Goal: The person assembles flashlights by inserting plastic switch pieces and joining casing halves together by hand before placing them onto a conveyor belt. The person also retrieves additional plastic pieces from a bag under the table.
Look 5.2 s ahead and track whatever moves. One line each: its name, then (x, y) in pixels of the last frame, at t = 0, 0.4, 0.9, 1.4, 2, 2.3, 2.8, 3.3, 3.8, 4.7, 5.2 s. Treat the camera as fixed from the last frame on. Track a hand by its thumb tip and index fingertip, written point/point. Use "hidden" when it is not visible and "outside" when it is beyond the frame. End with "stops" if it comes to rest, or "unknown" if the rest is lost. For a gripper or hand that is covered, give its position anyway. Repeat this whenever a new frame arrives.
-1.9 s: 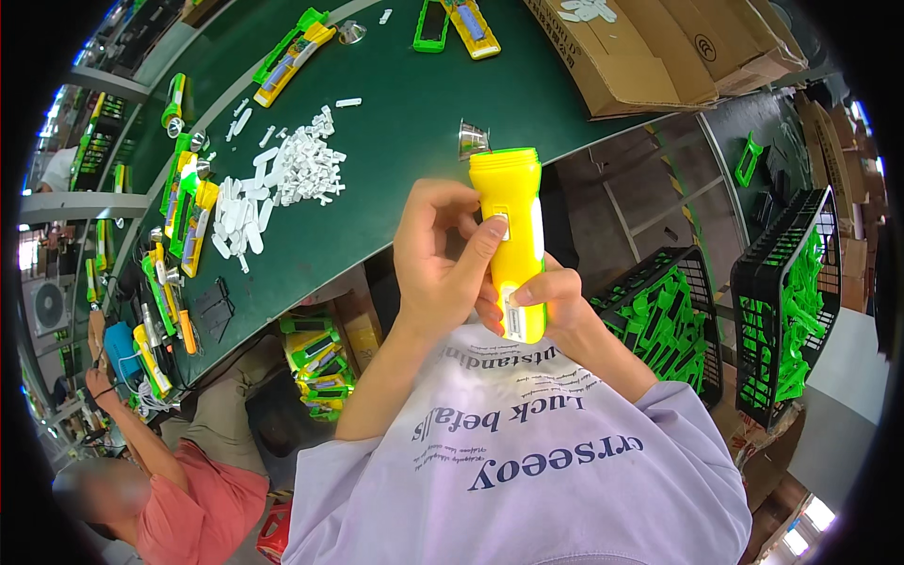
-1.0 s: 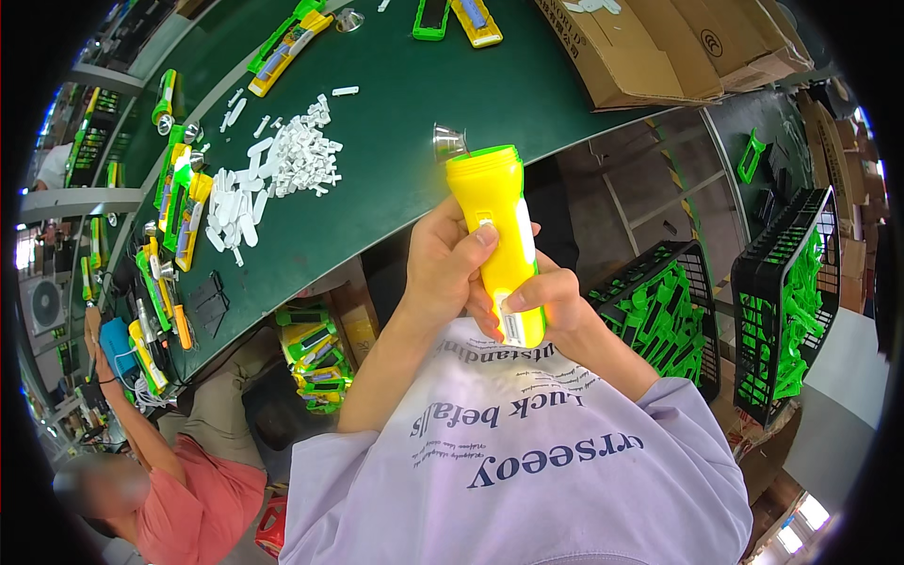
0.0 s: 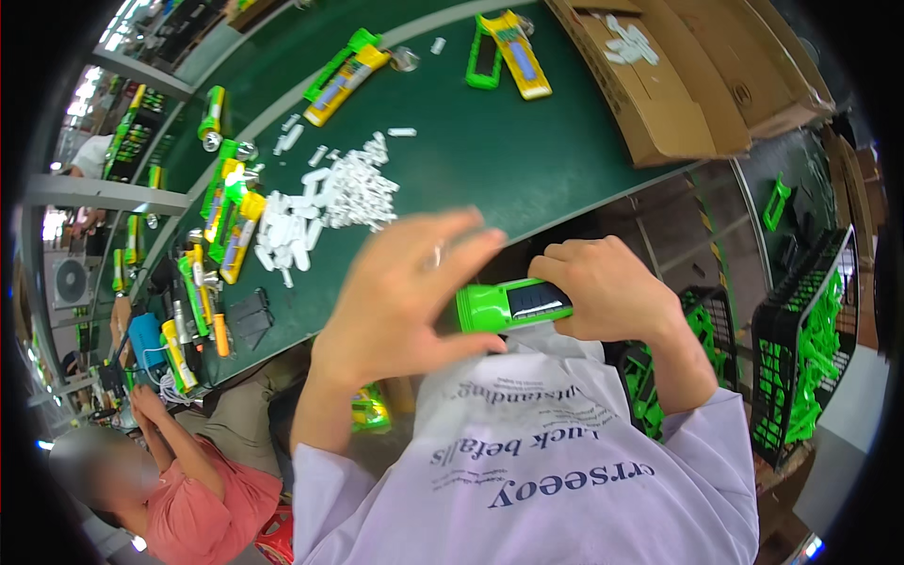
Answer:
yellow and green flashlight: (525, 302) (289, 60) (256, 85) stops
yellow and green flashlight: hidden outside outside (421, 14) (517, 247) (512, 251) (515, 243) (528, 249) (514, 260) (551, 253) (546, 257)
left hand: (490, 331)/(475, 241) (296, 86)/(281, 92) (312, 3)/outside (401, 23)/outside (495, 263)/(489, 211) (518, 271)/(488, 224) (527, 272)/(503, 241) (531, 274)/(513, 245) (516, 273)/(500, 246) (307, 254)/(296, 254) (340, 278)/(350, 275)
right hand: (558, 311)/(538, 278) (550, 178)/(562, 128) (555, 203)/(565, 169) (551, 181)/(558, 151) (540, 227)/(505, 235) (537, 231)/(507, 237) (535, 233)/(513, 213) (548, 247)/(519, 242) (529, 280)/(512, 248) (519, 276)/(533, 246) (516, 283)/(531, 255)

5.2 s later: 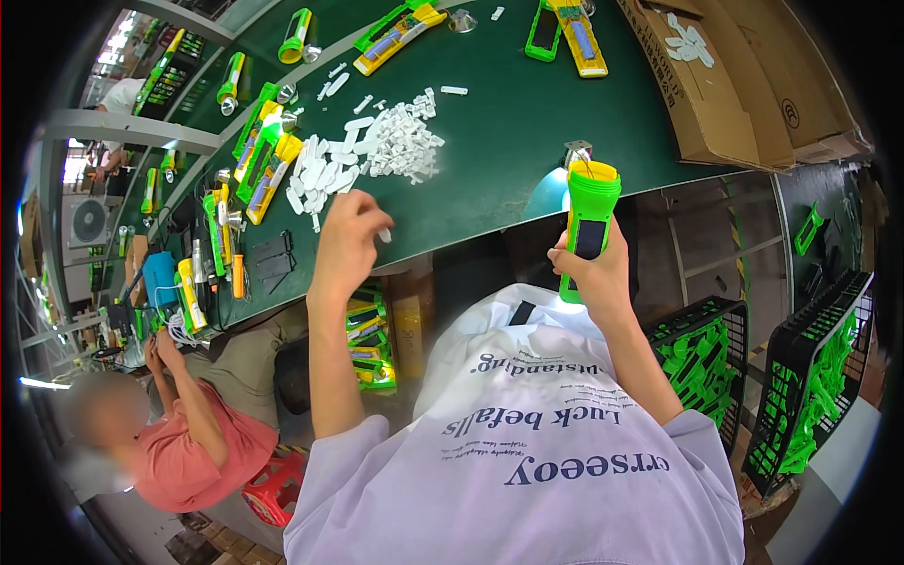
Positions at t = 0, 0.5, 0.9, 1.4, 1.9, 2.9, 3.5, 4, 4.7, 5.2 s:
yellow and green flashlight: (588, 232) (578, 237) (567, 244) (574, 240) (556, 240) (557, 232) (601, 250) (594, 249) stops
long white plastic piece: (384, 234) (389, 230) (543, 221) (557, 229) (537, 235) hidden hidden hidden hidden hidden
left hand: (372, 225)/(383, 223) (387, 235)/(390, 213) (544, 242)/(535, 211) (554, 237)/(552, 222) (567, 225)/(561, 218) (583, 225)/(551, 196) (442, 162)/(430, 149) (431, 153)/(430, 148) (444, 175)/(451, 164) (448, 171)/(450, 163)
right hand: (554, 254)/(572, 228) (548, 268)/(555, 228) (538, 280)/(543, 239) (546, 273)/(551, 227) (531, 280)/(543, 264) (530, 272)/(555, 242) (607, 265)/(576, 259) (602, 268)/(569, 259) (603, 277)/(568, 264) (603, 277)/(567, 264)

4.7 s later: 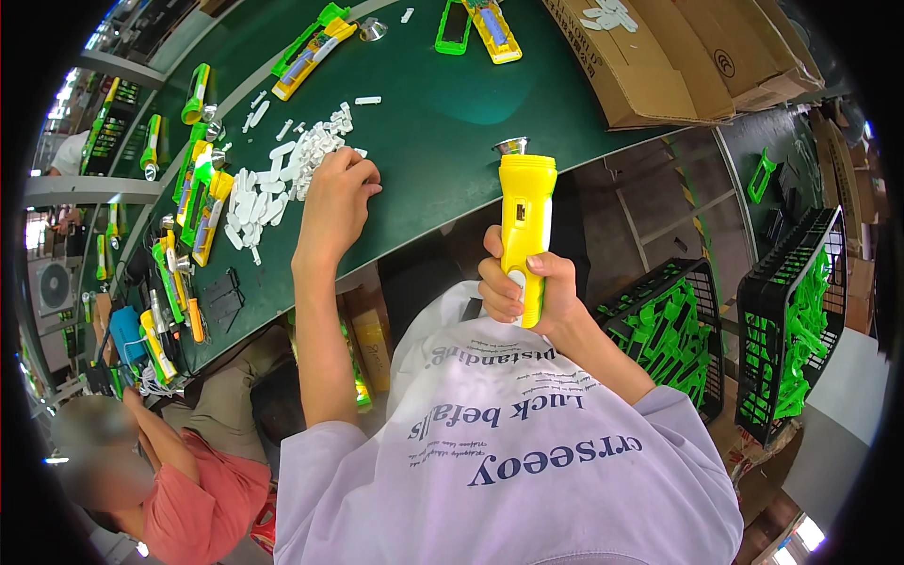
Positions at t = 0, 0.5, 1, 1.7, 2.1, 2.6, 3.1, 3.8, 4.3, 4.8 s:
yellow and green flashlight: (525, 239) (526, 239) (524, 239) (525, 251) (525, 254) (516, 264) (514, 267) (290, 21) (235, 54) hidden
small white switch piece: hidden (377, 185) (393, 206) (515, 237) (509, 240) (506, 242) (505, 246) hidden hidden hidden
left hand: (369, 186)/(374, 174) (372, 182)/(373, 174) (394, 208)/(393, 194) (509, 244)/(508, 234) (508, 246)/(496, 217) (509, 240)/(518, 211) (509, 243)/(514, 212) (283, 56)/(267, 56) outside/(201, 14) (447, 295)/(468, 269)
right hand: (537, 262)/(501, 255) (537, 262)/(500, 255) (533, 265)/(500, 254) (529, 289)/(494, 275) (527, 298)/(495, 278) (515, 296)/(486, 291) (517, 296)/(486, 294) (528, 147)/(541, 99) (540, 161)/(538, 140) (613, 233)/(621, 224)

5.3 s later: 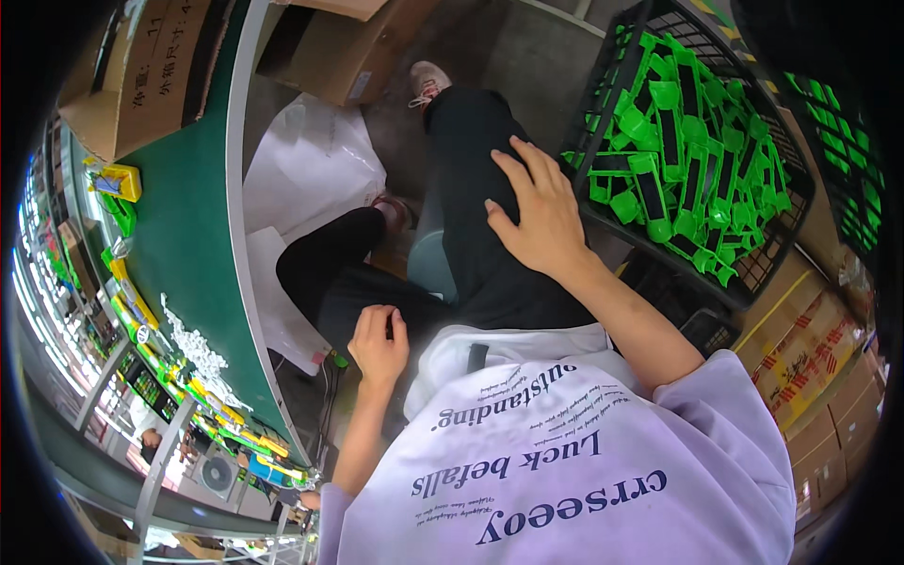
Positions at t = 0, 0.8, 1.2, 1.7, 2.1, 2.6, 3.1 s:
left hand: (392, 311)/(389, 310) (412, 288)/(391, 265) (427, 96)/(415, 81) (567, 42)/(565, 40) (590, 20)/(590, 16) (627, 26)/(628, 24) (704, 61)/(704, 60)
right hand: (497, 208)/(501, 155) (533, 199)/(538, 170) (595, 41)/(604, 33) unknown

